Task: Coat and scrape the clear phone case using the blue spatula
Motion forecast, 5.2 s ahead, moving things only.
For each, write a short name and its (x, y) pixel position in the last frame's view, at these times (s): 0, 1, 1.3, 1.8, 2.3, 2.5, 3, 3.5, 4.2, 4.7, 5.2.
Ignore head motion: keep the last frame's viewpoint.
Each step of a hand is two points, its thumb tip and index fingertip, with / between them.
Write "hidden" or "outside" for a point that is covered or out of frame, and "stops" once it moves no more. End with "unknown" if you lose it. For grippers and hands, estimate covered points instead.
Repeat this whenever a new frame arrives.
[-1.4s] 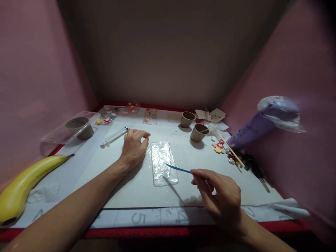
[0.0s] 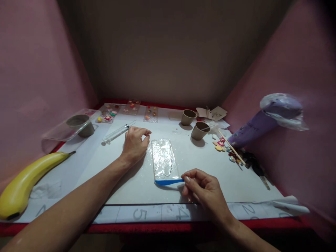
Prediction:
blue plastic spatula: (171, 182) (171, 179) (170, 176) (178, 182) (177, 181) (182, 176) (184, 178) (179, 181) (178, 182) (185, 175) (182, 177)
right hand: (182, 174)/(182, 180) (182, 171)/(183, 177) (180, 169)/(181, 173) (190, 175)/(190, 181) (189, 174)/(189, 179) (194, 171)/(194, 175) (194, 171)/(194, 177) (192, 175)/(190, 180) (192, 175)/(191, 181) (197, 169)/(197, 173) (193, 171)/(193, 176)

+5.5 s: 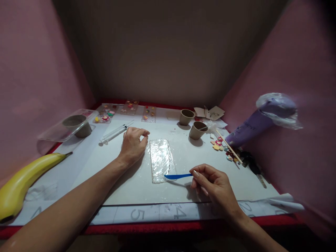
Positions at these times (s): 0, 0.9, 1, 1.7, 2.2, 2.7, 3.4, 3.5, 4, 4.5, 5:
blue plastic spatula: (180, 176) (175, 173) (176, 173) (172, 172) (175, 171) (176, 173) (181, 174) (184, 171) (183, 170) (175, 164) (173, 150)
right hand: (191, 170)/(191, 175) (185, 166)/(185, 172) (186, 166)/(187, 172) (182, 165)/(181, 170) (186, 165)/(185, 170) (186, 166)/(185, 171) (192, 167)/(192, 172) (195, 165)/(195, 170) (193, 163)/(193, 169) (186, 162)/(184, 163) (184, 149)/(182, 150)

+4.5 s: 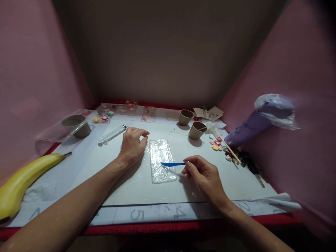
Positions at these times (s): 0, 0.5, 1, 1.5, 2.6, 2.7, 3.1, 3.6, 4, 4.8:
blue plastic spatula: (174, 165) (172, 150) (174, 151) (175, 159) (183, 173) (185, 170) (187, 174) (186, 178) stops
right hand: (185, 162)/(183, 163) (183, 149)/(181, 150) (185, 152)/(181, 149) (191, 159)/(183, 160) (203, 178)/(193, 176) (203, 178)/(195, 175) (202, 178)/(197, 177) (202, 181)/(196, 181) (201, 177)/(198, 180) (202, 175)/(199, 180)

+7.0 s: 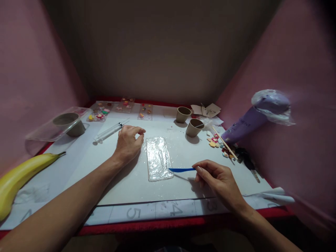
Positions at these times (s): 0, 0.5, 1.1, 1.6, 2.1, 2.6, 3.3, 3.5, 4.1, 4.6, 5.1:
blue plastic spatula: (183, 170) (185, 173) (185, 173) (181, 170) (178, 159) (175, 162) (171, 162) (173, 149) (176, 154) (168, 158) (172, 141)
right hand: (195, 166)/(192, 170) (198, 169)/(195, 173) (197, 169)/(194, 172) (192, 165)/(191, 169) (187, 153)/(186, 155) (183, 155)/(184, 158) (178, 153)/(180, 156) (180, 143)/(181, 146) (184, 148)/(185, 152) (178, 150)/(178, 154) (180, 137)/(179, 140)

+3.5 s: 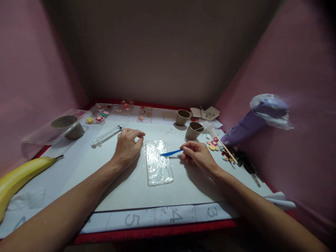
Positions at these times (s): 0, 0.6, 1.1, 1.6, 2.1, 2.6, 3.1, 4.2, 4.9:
blue plastic spatula: (173, 153) (176, 157) (168, 162) (172, 144) (174, 165) (174, 149) (171, 145) (169, 141) (160, 149)
right hand: (180, 147)/(181, 149) (184, 152)/(185, 156) (178, 154)/(178, 158) (180, 141)/(179, 143) (186, 160)/(183, 161) (182, 143)/(183, 145) (179, 141)/(179, 143) (178, 136)/(177, 139) (170, 144)/(168, 147)

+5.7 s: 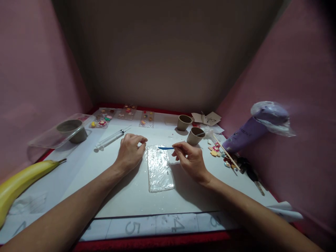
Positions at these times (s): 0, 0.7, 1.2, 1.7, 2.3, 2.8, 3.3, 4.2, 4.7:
blue plastic spatula: (167, 148) (170, 152) (168, 172) (174, 153) (171, 153) (178, 148) (175, 147) (176, 147) (177, 146)
left hand: (144, 144)/(148, 142) (144, 144)/(148, 142) (144, 144)/(148, 143) (144, 144)/(148, 142) (144, 144)/(149, 140) (145, 143)/(148, 144) (147, 143)/(148, 146) (156, 144)/(154, 137) (159, 152)/(163, 146)
right hand: (175, 148)/(172, 149) (181, 155)/(176, 154) (181, 173)/(176, 173) (184, 154)/(181, 154) (179, 146)/(178, 148) (188, 145)/(187, 147) (187, 146)/(184, 146) (187, 147)/(186, 147) (188, 146)/(187, 146)

